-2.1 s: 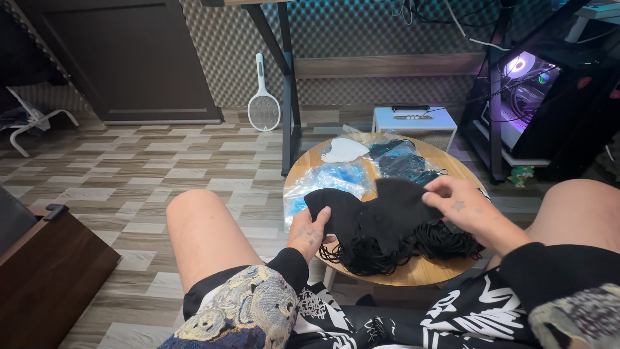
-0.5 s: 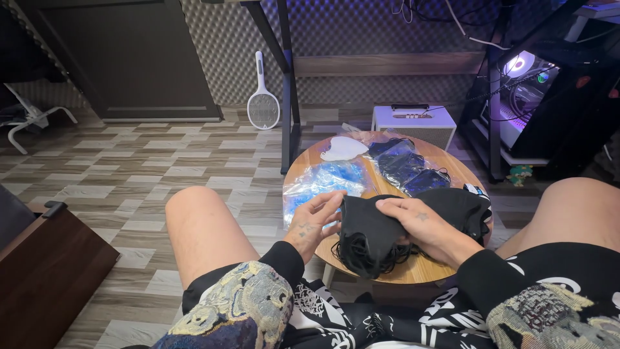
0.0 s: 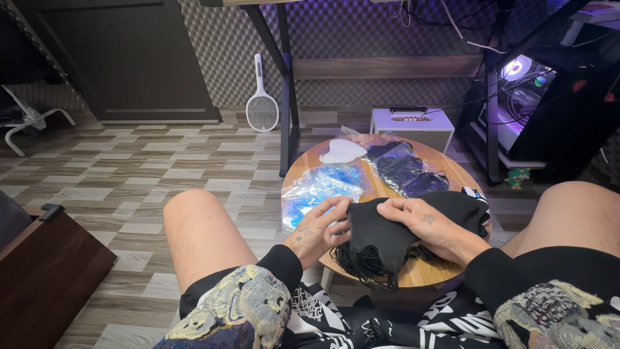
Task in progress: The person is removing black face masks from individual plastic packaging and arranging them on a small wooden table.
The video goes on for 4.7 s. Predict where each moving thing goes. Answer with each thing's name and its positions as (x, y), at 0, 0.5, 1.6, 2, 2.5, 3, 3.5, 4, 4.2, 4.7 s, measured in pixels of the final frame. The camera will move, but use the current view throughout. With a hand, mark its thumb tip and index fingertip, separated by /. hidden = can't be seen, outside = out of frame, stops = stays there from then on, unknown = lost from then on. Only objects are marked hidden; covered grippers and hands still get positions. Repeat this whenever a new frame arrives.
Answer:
stack of black face masks: (378, 236) (367, 229) (351, 220) (351, 219) (334, 209) (362, 229) (365, 231) (372, 231) stops
black face mask: hidden hidden (388, 220) (390, 223) (388, 215) (366, 227) hidden hidden hidden hidden
left hand: (348, 200)/(354, 199) (359, 218)/(361, 227) (339, 212)/(340, 217) (340, 210)/(340, 216) (325, 205)/(325, 214) (359, 214)/(360, 224) (354, 203)/(356, 215) (340, 195)/(345, 194) (341, 196)/(346, 194) (335, 191)/(348, 192)
right hand: (377, 207)/(376, 220) (364, 193)/(359, 206) (391, 232)/(404, 217) (397, 224)/(403, 219) (412, 203)/(414, 197) (377, 213)/(378, 203) (380, 214)/(382, 208) (384, 210)/(378, 217) (381, 212)/(373, 222) (378, 211)/(372, 217)

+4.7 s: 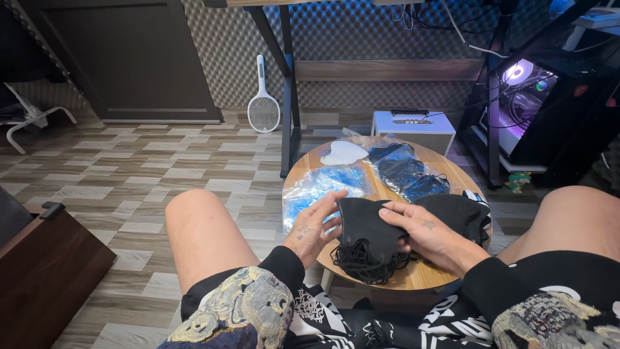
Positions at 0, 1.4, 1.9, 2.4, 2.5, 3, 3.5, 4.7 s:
stack of black face masks: (370, 231) (351, 222) (348, 220) (338, 211) (340, 207) (359, 232) (363, 231) (368, 232)
black face mask: hidden (391, 223) (394, 222) (391, 232) (377, 235) (363, 229) hidden hidden
left hand: (335, 192)/(348, 193) (339, 213)/(338, 219) (340, 213)/(337, 219) (331, 207)/(329, 215) (340, 209)/(338, 217) (357, 212)/(356, 221) (356, 208)/(360, 221) (339, 191)/(343, 193)
right hand: (378, 213)/(372, 219) (397, 239)/(406, 218) (412, 219)/(416, 213) (411, 212)/(405, 213) (394, 214)/(386, 216) (378, 214)/(381, 200) (374, 210)/(379, 203) (372, 203)/(365, 217)

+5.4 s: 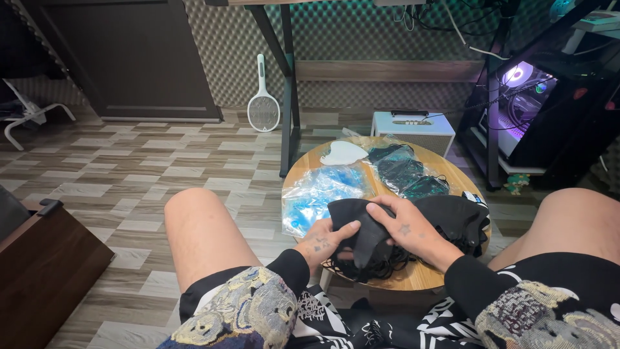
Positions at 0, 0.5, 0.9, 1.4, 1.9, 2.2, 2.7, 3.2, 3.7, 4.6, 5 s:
stack of black face masks: (364, 229) (345, 217) (343, 219) (343, 221) (340, 218) (339, 217) (360, 231) (368, 233) (372, 233) (370, 233) (350, 218)
black face mask: hidden (385, 223) (385, 223) (385, 223) (390, 218) (399, 221) (366, 229) hidden hidden hidden hidden
left hand: (366, 220)/(362, 226) (330, 209)/(327, 215) (329, 208)/(323, 215) (331, 211)/(326, 218) (329, 209)/(324, 216) (330, 208)/(323, 216) (359, 218)/(358, 225) (346, 186)/(364, 214) (354, 196)/(347, 205) (374, 227)/(372, 233) (339, 210)/(334, 216)
right hand: (367, 206)/(363, 208) (392, 219)/(393, 220) (394, 232)/(401, 219) (392, 234)/(403, 221) (414, 210)/(417, 204) (423, 211)/(422, 202) (381, 217)/(382, 206) (383, 217)/(389, 209) (381, 212)/(377, 218) (372, 208)/(369, 215) (384, 200)/(382, 210)

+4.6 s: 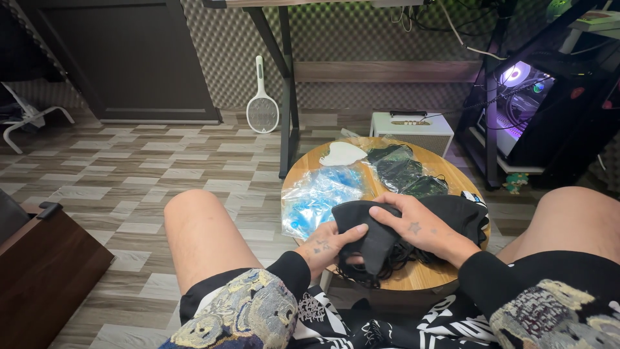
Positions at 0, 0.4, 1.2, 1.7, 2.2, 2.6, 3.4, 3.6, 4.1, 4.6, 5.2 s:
stack of black face masks: (368, 233) (349, 218) (349, 217) (351, 219) (336, 216) (356, 228) (364, 230) (365, 234) (374, 235) (364, 231) (341, 214)
black face mask: hidden hidden (387, 222) (388, 221) (394, 229) (364, 228) hidden hidden hidden hidden hidden
left hand: (372, 226)/(370, 232) (337, 210)/(332, 216) (343, 212)/(337, 217) (345, 213)/(339, 219) (330, 210)/(322, 221) (357, 219)/(353, 218) (353, 194)/(355, 206) (361, 203)/(359, 209) (347, 199)/(351, 198) (355, 209)/(348, 213) (329, 202)/(321, 205)
right hand: (369, 207)/(367, 214) (381, 199)/(380, 210) (388, 234)/(399, 214) (398, 218)/(404, 210) (422, 223)/(418, 217) (378, 211)/(377, 198) (378, 213)/(380, 214) (370, 204)/(369, 204) (383, 211)/(372, 220) (377, 197)/(372, 202) (387, 231)/(397, 208)

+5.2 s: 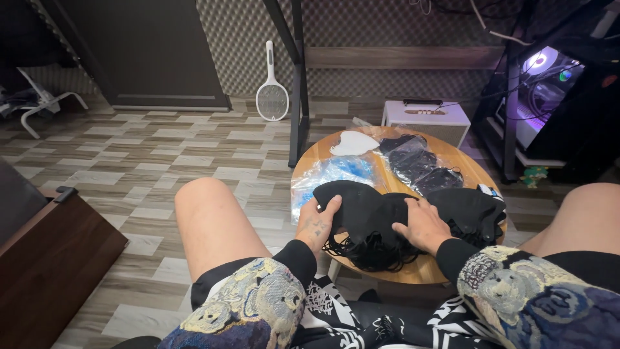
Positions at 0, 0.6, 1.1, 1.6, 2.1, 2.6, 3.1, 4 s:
stack of black face masks: (351, 206) (345, 206) (341, 204) (371, 222) (379, 228) (388, 218) (394, 215) (440, 198)
black face mask: (392, 215) (389, 211) (397, 226) (379, 221) hidden hidden hidden hidden
left hand: (339, 193)/(330, 195) (340, 194)/(331, 197) (337, 193)/(331, 196) (365, 200)/(360, 201) (365, 195)/(361, 197) (362, 171)/(368, 168) (364, 152)/(379, 160) (355, 196)/(347, 196)
right hand: (397, 223)/(408, 201) (410, 212)/(414, 203) (428, 214)/(421, 213) (398, 207)/(402, 198) (396, 209)/(402, 201) (406, 192)/(396, 187) (408, 188)/(403, 190) (435, 191)/(446, 200)

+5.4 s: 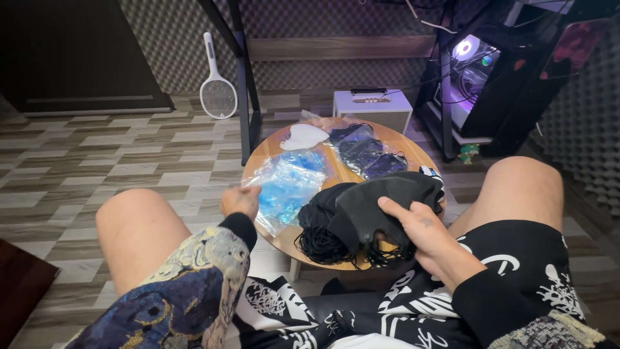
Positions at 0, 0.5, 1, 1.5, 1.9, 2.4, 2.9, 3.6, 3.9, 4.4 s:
stack of black face masks: (383, 207) (361, 196) (366, 206) (384, 212) (405, 200) (378, 210) (336, 245) (349, 203) (341, 175) (370, 164)
clear plastic bag: (284, 184) (295, 148) hidden hidden hidden hidden hidden hidden hidden hidden
left hand: (263, 188)/(255, 194) (289, 123)/(266, 115) (316, 176)/(306, 167) (313, 184)/(309, 193) (329, 193)/(319, 202) (337, 212)/(337, 198) (349, 210)/(349, 191) (353, 192)/(348, 176) (326, 159)/(326, 159) (353, 166)/(356, 150)
right hand: (377, 198)/(379, 209) (366, 181)/(355, 190) (370, 201)/(372, 208) (390, 209)/(382, 202) (409, 195)/(400, 187) (361, 212)/(352, 195) (353, 222)/(338, 217) (370, 194)/(365, 190) (400, 171)/(376, 177) (404, 161)/(392, 157)

